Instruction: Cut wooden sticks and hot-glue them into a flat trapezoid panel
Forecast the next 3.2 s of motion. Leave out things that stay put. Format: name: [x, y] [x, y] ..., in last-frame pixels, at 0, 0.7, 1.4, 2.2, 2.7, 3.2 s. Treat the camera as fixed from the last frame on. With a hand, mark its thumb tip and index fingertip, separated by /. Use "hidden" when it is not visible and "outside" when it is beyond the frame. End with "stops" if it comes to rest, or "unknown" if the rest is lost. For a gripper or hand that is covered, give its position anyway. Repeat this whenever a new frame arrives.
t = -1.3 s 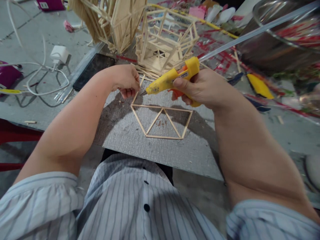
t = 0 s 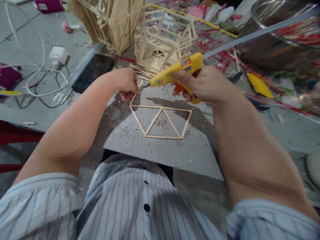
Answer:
yellow hot glue gun: [179, 71] [184, 69] [184, 69] [216, 68] [205, 83] [205, 83]
left hand: [139, 97]/[138, 98] [136, 96]/[137, 99] [139, 91]/[136, 92] [136, 88]/[135, 93] [132, 92]/[133, 94] [138, 93]/[131, 98]
right hand: [170, 73]/[172, 84] [173, 67]/[175, 81] [178, 66]/[175, 81] [228, 57]/[204, 83] [218, 74]/[197, 97] [217, 74]/[198, 98]

